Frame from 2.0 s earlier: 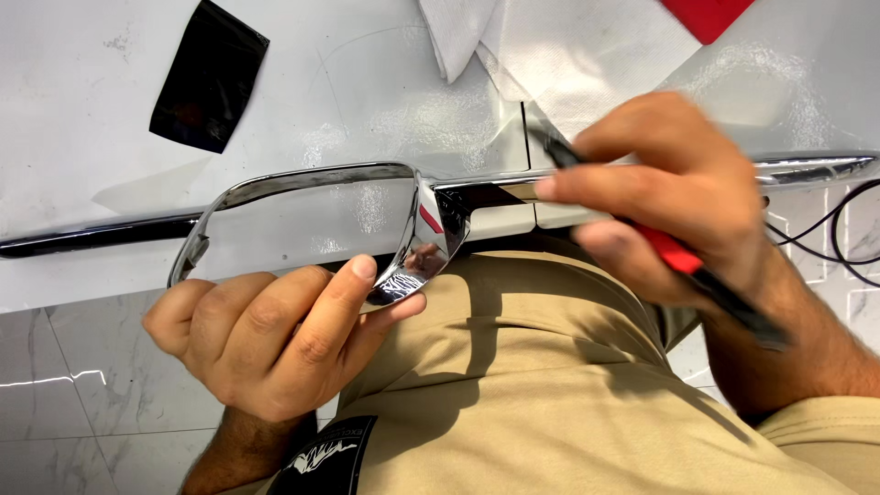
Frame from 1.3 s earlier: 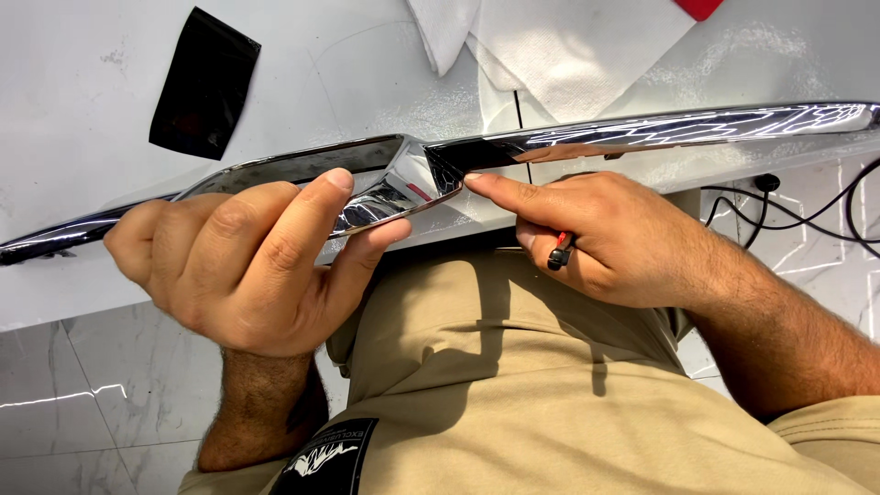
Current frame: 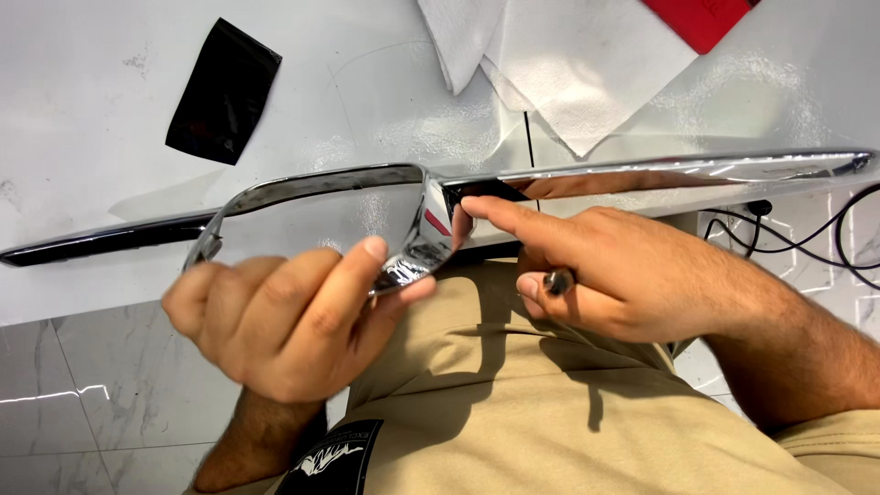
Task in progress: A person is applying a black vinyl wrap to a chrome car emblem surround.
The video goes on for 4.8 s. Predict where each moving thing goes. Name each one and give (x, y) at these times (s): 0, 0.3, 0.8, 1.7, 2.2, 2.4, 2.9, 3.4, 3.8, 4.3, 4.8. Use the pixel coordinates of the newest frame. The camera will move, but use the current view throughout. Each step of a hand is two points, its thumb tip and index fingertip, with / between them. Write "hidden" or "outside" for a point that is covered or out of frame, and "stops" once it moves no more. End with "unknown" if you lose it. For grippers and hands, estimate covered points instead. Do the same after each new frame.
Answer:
chrome emblem surround trim: (327, 180) (325, 193) (317, 205) (327, 187) (321, 182) (321, 188) (323, 188) (321, 177) stops
red and black utility knife: (558, 282) (537, 275) (715, 252) (660, 191) (527, 256) (528, 266) (548, 267) (630, 255) (559, 248) (565, 211) (562, 229)
left hand: (429, 277)/(369, 244) (434, 314)/(384, 289) (437, 339)/(390, 316) (215, 235)/(207, 194) (324, 320)/(244, 281) (329, 329)/(249, 302) (339, 337)/(259, 314) (324, 308)/(244, 277) (309, 276)/(238, 247) (304, 258)/(233, 233) (295, 217)/(231, 198)
right hand: (529, 284)/(462, 207) (507, 283)/(452, 225) (650, 225)/(624, 183) (625, 171)/(641, 132) (499, 252)/(442, 201) (487, 267)/(439, 252) (506, 270)/(456, 215) (590, 265)/(616, 249) (530, 259)/(472, 203) (532, 248)/(477, 192) (524, 257)/(465, 200)

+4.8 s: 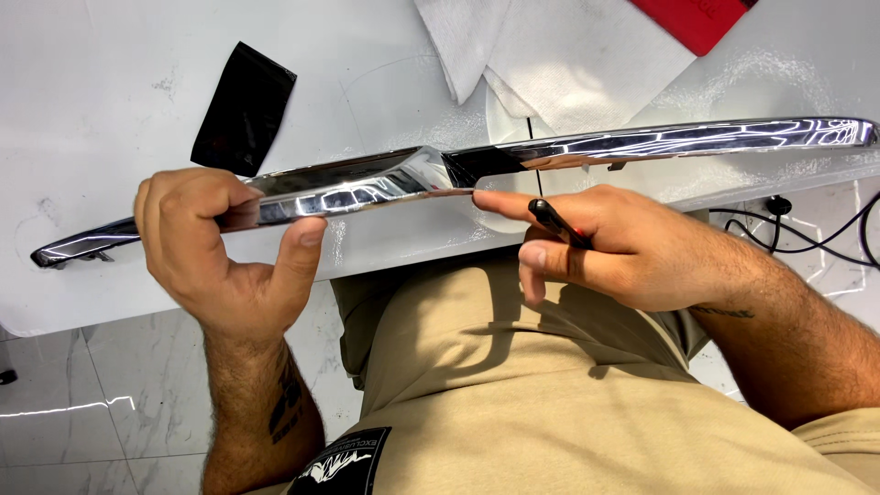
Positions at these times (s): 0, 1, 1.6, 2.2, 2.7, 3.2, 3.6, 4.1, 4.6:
chrome emblem surround trim: (337, 182) (355, 169) (349, 169) (452, 252) (563, 165) (647, 118) (616, 76) (636, 90) (607, 148)
red and black utility knife: (564, 227) (509, 173) (508, 175) (571, 293) (802, 181) outside outside outside (819, 202)
white cleaning cloth: (550, 55) (550, 55) (550, 55) (550, 55) (550, 55) (550, 55) (550, 55) (550, 55) (465, 25)
left hand: (310, 221)/(252, 205) (297, 116)/(252, 120) (300, 149)/(249, 146) (442, 291)/(387, 239) (341, 246)/(284, 209) (406, 219)/(380, 175) (396, 171)/(428, 158) (387, 174)/(374, 185) outside
right hand: (527, 255)/(470, 202) (485, 137)/(483, 147) (508, 171)/(487, 168) (509, 275)/(525, 238) (712, 161)/(738, 156) (837, 87)/(847, 83) (800, 84)/(820, 73) (779, 147)/(784, 131) (728, 159)/(735, 145)

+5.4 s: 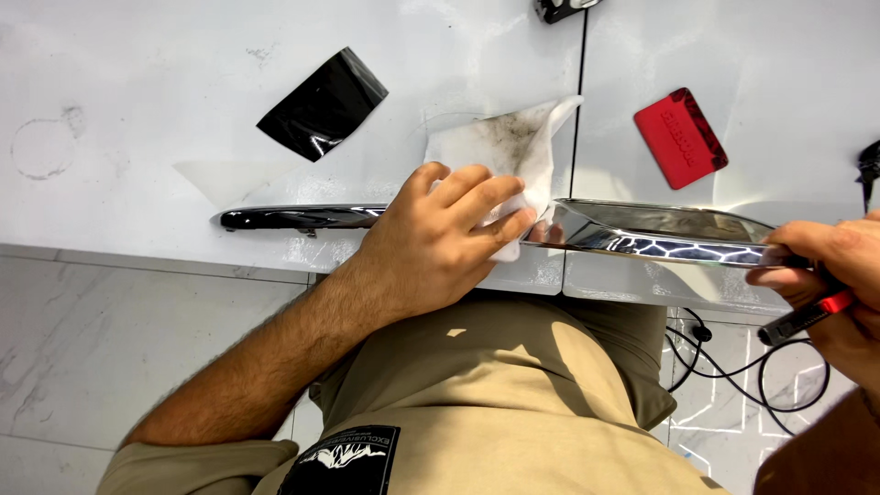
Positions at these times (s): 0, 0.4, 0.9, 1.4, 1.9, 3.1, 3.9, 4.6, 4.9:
red and black utility knife: (818, 311) (815, 295) (829, 310) (833, 317) (827, 309) (832, 281) (832, 291) (820, 291) (824, 293)
white cleaning cloth: (506, 158) (496, 156) (483, 147) (511, 162) (517, 159) (482, 158) stops
left hand: (491, 229)/(525, 216) (508, 215)/(495, 228) (457, 146)/(462, 140) (508, 221)/(518, 220) (508, 213)/(509, 205) (485, 203)/(480, 228) (494, 212)/(492, 229) (500, 198)/(547, 172) (521, 216)/(555, 180)
right hand: (750, 266)/(754, 277) (757, 255)/(748, 235) (770, 260)/(768, 248) (771, 269)/(771, 249) (770, 266)/(770, 240) (762, 238)/(768, 222) (767, 240)/(768, 213) stops

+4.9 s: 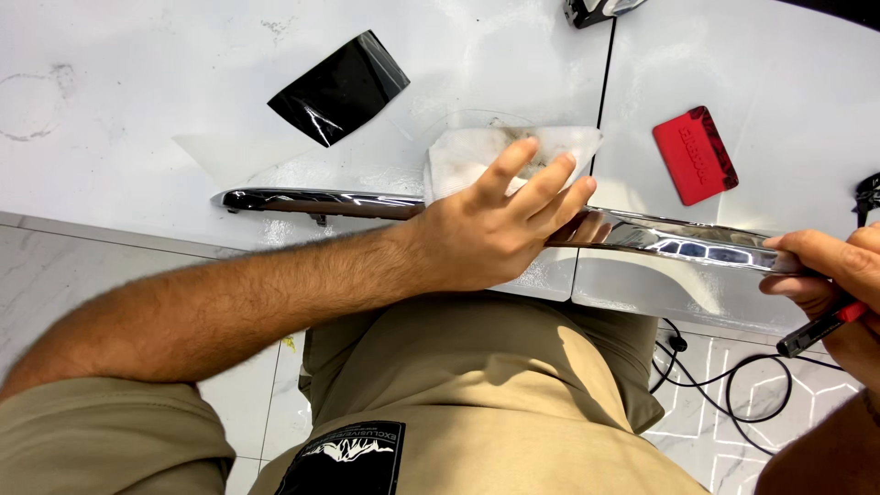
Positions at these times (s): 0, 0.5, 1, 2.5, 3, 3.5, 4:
chrome emblem surround trim: (681, 239) (669, 238) (683, 244) (671, 238) (664, 239) (660, 236) (653, 232)
red and black utility knife: (832, 320) (825, 333) (827, 365) (815, 352) (814, 355) (804, 353) (799, 318)
white cleaning cloth: (512, 158) (518, 157) (561, 97) outside stops
left hand: (552, 223)/(589, 189) (519, 203)/(503, 217) (576, 93)/(568, 28) (536, 340)/(541, 236) (530, 324)/(527, 205) (470, 306)/(484, 275) (552, 123)/(535, 96)
right hand: (778, 272)/(776, 237) (772, 286)/(773, 244) (769, 315)/(767, 272) (766, 293)/(764, 258) (752, 308)/(752, 265) (745, 309)/(742, 268) (744, 267)/(754, 232)

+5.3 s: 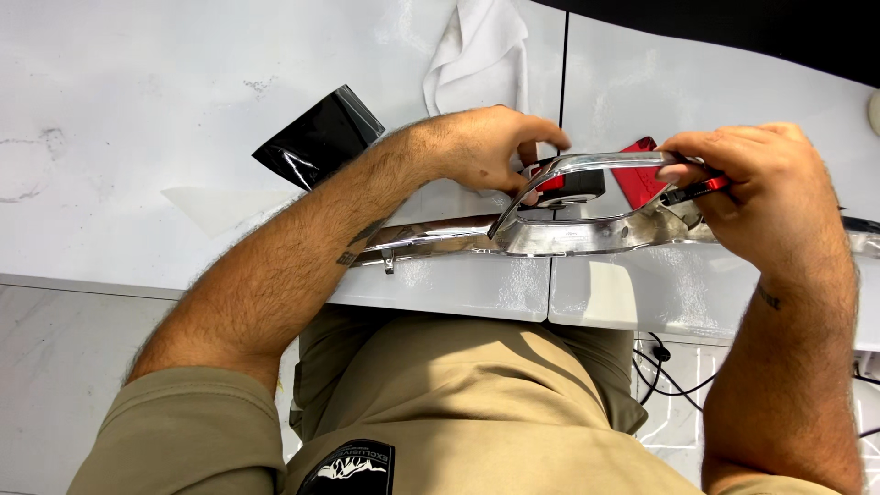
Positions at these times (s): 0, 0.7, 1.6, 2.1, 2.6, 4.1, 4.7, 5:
chrome emblem surround trim: (584, 234) (588, 244) (584, 247) (591, 242) (609, 210) (602, 246) (601, 195) (610, 188)
red and black utility knife: (701, 188) (700, 194) (685, 169) (688, 161) (737, 224) (738, 312) (754, 273) (699, 288)
black, white and red tape measure: (567, 184) (567, 175) (562, 157) stops
left hand: (530, 201)/(568, 144) (546, 202)/(579, 149) (543, 123)/(544, 114) (423, 244)/(414, 211) (419, 268)/(408, 237) (412, 323)/(407, 296) (459, 336)/(447, 298) (459, 329)/(450, 299)
right hand: (676, 157)/(665, 161) (682, 166)/(663, 165) (661, 155)/(659, 154) (691, 158)/(662, 142) (686, 198)/(691, 187) (708, 255)/(694, 236) (717, 222)/(708, 194) (673, 284)/(700, 268)

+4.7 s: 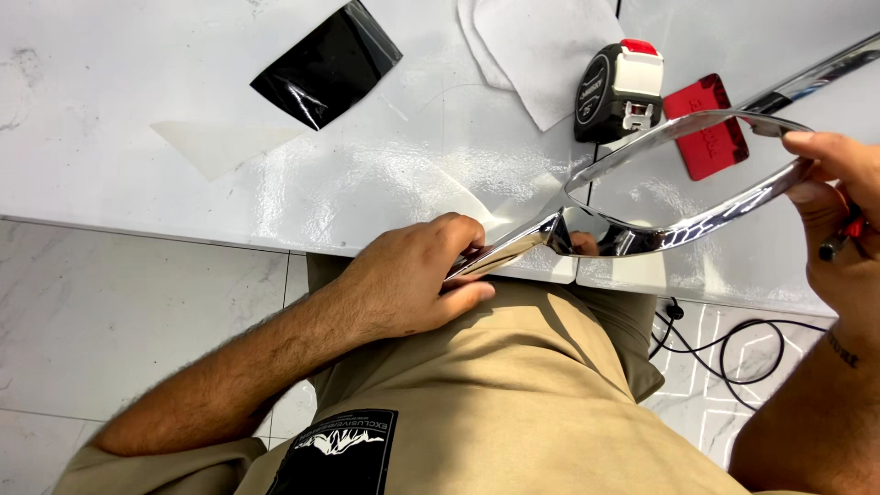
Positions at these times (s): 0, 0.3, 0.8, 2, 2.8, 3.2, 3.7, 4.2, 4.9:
chrome emblem surround trim: (660, 138) (677, 129) (675, 127) (620, 189) (675, 185) stops
red and black utility knife: (844, 237) (759, 250) (735, 213) (719, 213) (719, 213) (708, 215) (797, 250) (730, 229) (667, 201)
glossy black vinyl piece: (326, 65) (326, 65) (326, 65) (331, 59) (402, 180) (423, 122) (480, 183) (489, 155) (531, 172)
left hand: (487, 293)/(474, 251) (487, 286)/(478, 253) (486, 285)/(478, 251) (324, 90)/(295, 74) (379, 186)/(391, 165) (391, 133)/(415, 126) (427, 174)/(456, 161) (432, 143)/(448, 148) (466, 181)/(486, 177)
right hand: (805, 174)/(801, 139) (727, 244)/(763, 228) (726, 223)/(740, 203) (704, 96)/(664, 30) (625, 219)/(645, 192) (721, 223)/(718, 204) (778, 257)/(788, 212) (749, 319)/(717, 263) (622, 223)/(606, 242)

